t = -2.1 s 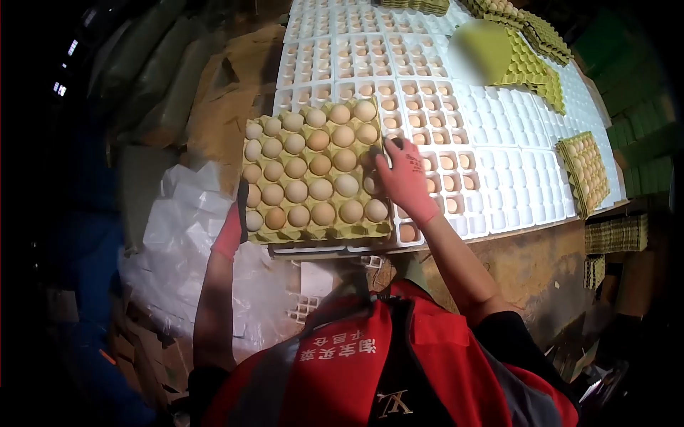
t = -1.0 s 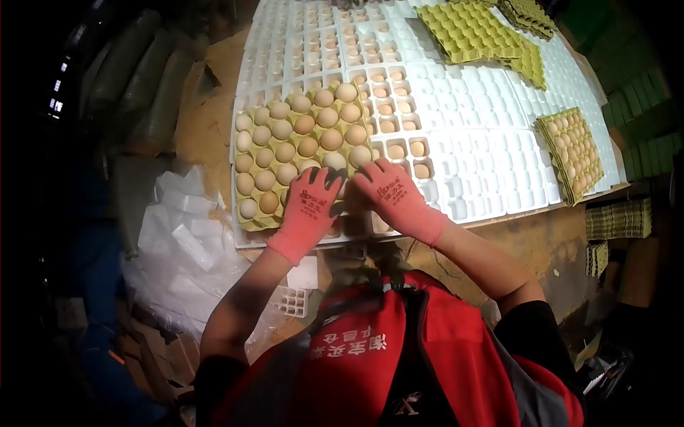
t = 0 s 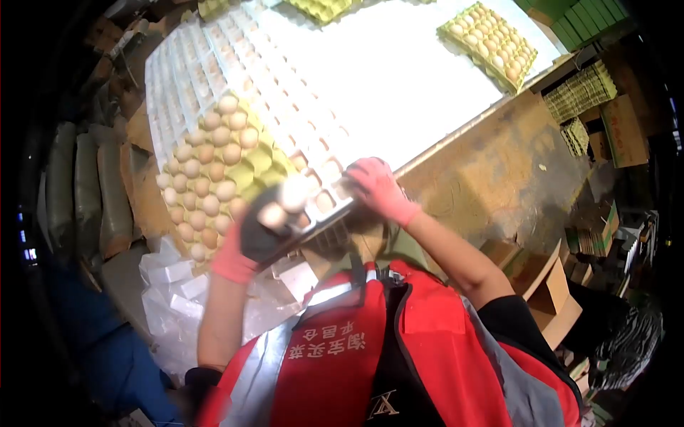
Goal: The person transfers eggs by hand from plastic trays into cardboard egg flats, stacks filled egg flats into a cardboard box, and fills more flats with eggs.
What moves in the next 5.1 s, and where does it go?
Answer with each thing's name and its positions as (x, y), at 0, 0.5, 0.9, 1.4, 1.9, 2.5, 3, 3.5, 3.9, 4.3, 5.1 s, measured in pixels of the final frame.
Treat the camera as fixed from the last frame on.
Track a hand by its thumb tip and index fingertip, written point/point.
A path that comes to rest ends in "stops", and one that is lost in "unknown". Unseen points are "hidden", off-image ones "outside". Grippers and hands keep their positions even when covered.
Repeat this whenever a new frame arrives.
handful of eggs: hidden hidden hidden (237, 122) (231, 93) (376, 84) (376, 84) (376, 84) (376, 84) (376, 84) hidden
handful of eggs: hidden hidden hidden (213, 135) (209, 119) (348, 90) hidden hidden hidden hidden hidden
handful of eggs: hidden hidden hidden hidden hidden hidden hidden hidden (222, 168) (204, 184) (393, 152)
handful of eggs: hidden hidden hidden hidden hidden hidden hidden hidden (215, 232) (197, 199) (192, 179)
left hand: (283, 204)/(289, 185) (386, 135)/(378, 117) (233, 174)/(218, 154) (218, 142)/(208, 128) (213, 132)/(204, 113) (340, 96)/(340, 81) (395, 104)/(380, 90) (238, 239)/(214, 228) (223, 242)/(208, 223) (212, 217)/(203, 195) (195, 197)/(188, 178)
right hand: (356, 189)/(352, 169) (423, 150)/(416, 132) (256, 147)/(244, 137) (238, 120)/(234, 108) (235, 87)/(244, 91) (391, 68)/(389, 57) (410, 71)/(402, 61) (266, 204)/(246, 193) (219, 175)/(218, 168) (214, 185)/(209, 169) (393, 162)/(402, 139)

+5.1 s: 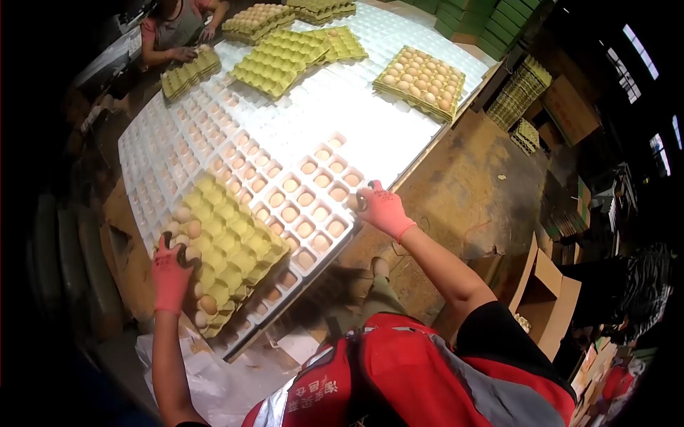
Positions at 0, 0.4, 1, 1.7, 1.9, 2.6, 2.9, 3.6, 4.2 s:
handful of eggs: (186, 250) (359, 174) hidden hidden hidden hidden hidden hidden hidden
handful of eggs: hidden hidden hidden hidden hidden hidden hidden (172, 268) (210, 205)
handful of eggs: hidden hidden hidden hidden hidden hidden (190, 329) (180, 306) (162, 285)
left hand: (191, 267)/(182, 249) (357, 175)/(349, 175) (369, 132)/(365, 120) (362, 155)/(351, 134) (437, 222)/(427, 198) (233, 341)/(231, 332) (195, 343)/(178, 329) (188, 315)/(172, 298) (163, 291)/(155, 279)
right hand: (356, 210)/(359, 189) (379, 176)/(379, 159) (416, 171)/(415, 157) (397, 196)/(399, 180) (389, 236)/(393, 210) (307, 243)/(295, 228) (225, 319)/(204, 314) (178, 276)/(174, 264) (214, 197)/(218, 202)

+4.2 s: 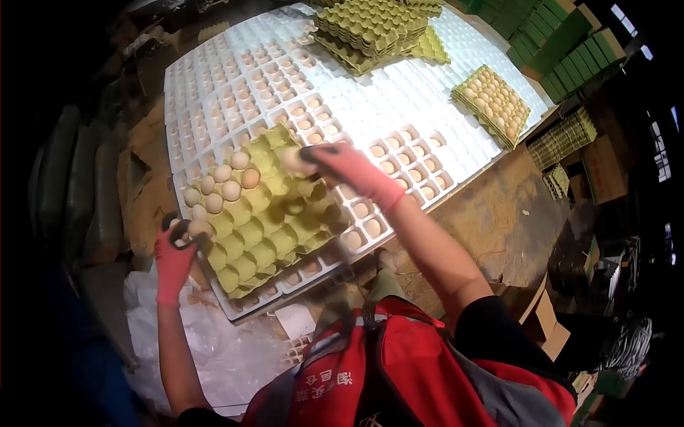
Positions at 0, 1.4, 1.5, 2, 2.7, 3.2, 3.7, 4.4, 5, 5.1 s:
handful of eggs: hidden hidden hidden (200, 201) (182, 207) (238, 135) (367, 82) hidden hidden hidden
handful of eggs: hidden hidden hidden (238, 158) (208, 181) (398, 107) hidden hidden hidden hidden
left hand: (194, 238)/(187, 223) (358, 118)/(342, 103) (290, 154)/(280, 135) (200, 200)/(194, 195) (183, 203)/(175, 185) (229, 117)/(250, 124) (362, 75)/(356, 81) (346, 86)/(340, 70) (199, 230)/(188, 204) (202, 228)/(191, 201)
right hand: (307, 153)/(302, 159) (355, 76)/(348, 66) (303, 118)/(293, 106) (241, 156)/(242, 145) (218, 176)/(215, 161) (394, 109)/(400, 105) (377, 81)/(377, 70) (397, 85)/(396, 75) (197, 194)/(182, 198) (189, 198)/(185, 201)

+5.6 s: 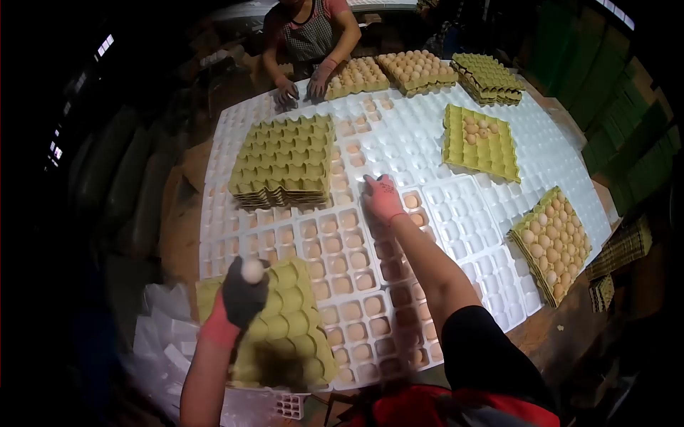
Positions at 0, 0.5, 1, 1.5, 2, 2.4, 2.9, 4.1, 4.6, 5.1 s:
yellow-green cardboard egg flat: (269, 326) (269, 326) (261, 328) (260, 120) (275, 152) (285, 150) stops
stack of filled egg flats: (552, 243) (552, 243) (552, 243) (552, 243) (552, 243) (552, 243) (555, 248) (406, 317) stops
handful of eggs: hidden hidden hidden hidden hidden hidden hidden hidden (437, 346) (456, 332)
handful of eggs: hidden hidden hidden hidden hidden hidden hidden hidden (495, 322) (483, 275)
left hand: (245, 264)/(264, 266) (375, 191)/(367, 175) (211, 363)/(204, 351) (177, 329)/(164, 309) (225, 388)/(217, 376) (342, 362)/(345, 347) (526, 282)/(526, 274) (390, 353)/(375, 338) (446, 356)/(444, 341) (457, 337)/(449, 331)
right hand: (364, 191)/(368, 172) (403, 211)/(403, 199) (331, 361)/(321, 328) (311, 162)/(310, 140) (317, 167)/(322, 152) (423, 303)/(421, 289) (587, 224)/(591, 219) (482, 312)/(479, 304) (483, 333)/(482, 317) (483, 281)/(485, 265)

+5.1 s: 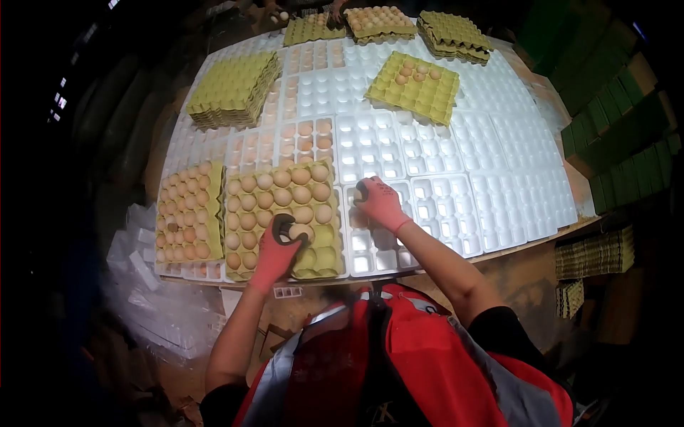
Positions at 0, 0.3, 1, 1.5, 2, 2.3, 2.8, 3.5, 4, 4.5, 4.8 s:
handful of eggs: (300, 233) (382, 220) hidden hidden hidden hidden hidden hidden hidden hidden hidden
handful of eggs: (358, 194) (382, 192) hidden hidden hidden hidden hidden hidden hidden hidden hidden
handful of eggs: hidden hidden hidden (313, 187) (328, 158) (400, 210) hidden hidden hidden hidden hidden
handful of eggs: hidden hidden hidden (295, 192) (298, 172) (303, 165) (376, 237) hidden hidden hidden hidden
handful of eggs: hidden hidden hidden hidden hidden hidden hidden hidden (246, 242) (242, 219) (261, 216)
handful of eggs: hidden hidden hidden hidden hidden hidden hidden hidden (277, 235) (275, 198) (410, 255)
left hand: (298, 237)/(296, 231) (377, 224)/(372, 214) (302, 226)/(301, 207) (295, 194)/(292, 187) (296, 185)/(296, 166) (307, 190)/(304, 174) (367, 251)/(373, 229) (267, 286)/(261, 264) (251, 247)/(250, 237) (245, 230)/(248, 211) (258, 227)/(257, 213)
right hand: (356, 201)/(363, 185) (389, 187)/(392, 171) (325, 223)/(319, 206) (323, 195)/(324, 175) (337, 164)/(340, 162) (399, 219)/(407, 204) (422, 243)/(419, 223) (294, 277)/(281, 260) (283, 249)/(283, 230) (275, 218)/(278, 207) (400, 263)/(415, 247)

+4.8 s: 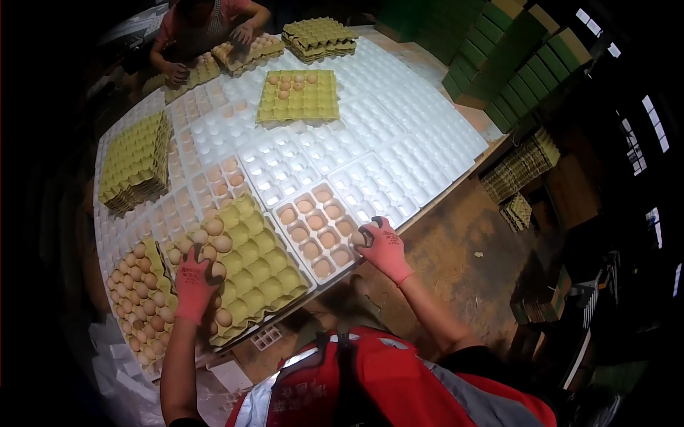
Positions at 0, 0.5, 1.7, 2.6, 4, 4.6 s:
handful of eggs: (214, 269) (351, 214) hidden hidden hidden hidden
handful of eggs: hidden hidden hidden (201, 230) (271, 176) (271, 176)
left hand: (216, 281)/(208, 268) (354, 218)/(347, 207) (227, 251)/(220, 236) (181, 255)/(178, 239) (251, 183)/(240, 174) (198, 341)/(189, 332)
right hand: (355, 249)/(360, 229) (365, 213)/(365, 196) (324, 190)/(321, 176) (207, 231)/(209, 220) (284, 164)/(274, 156) (216, 307)/(207, 296)

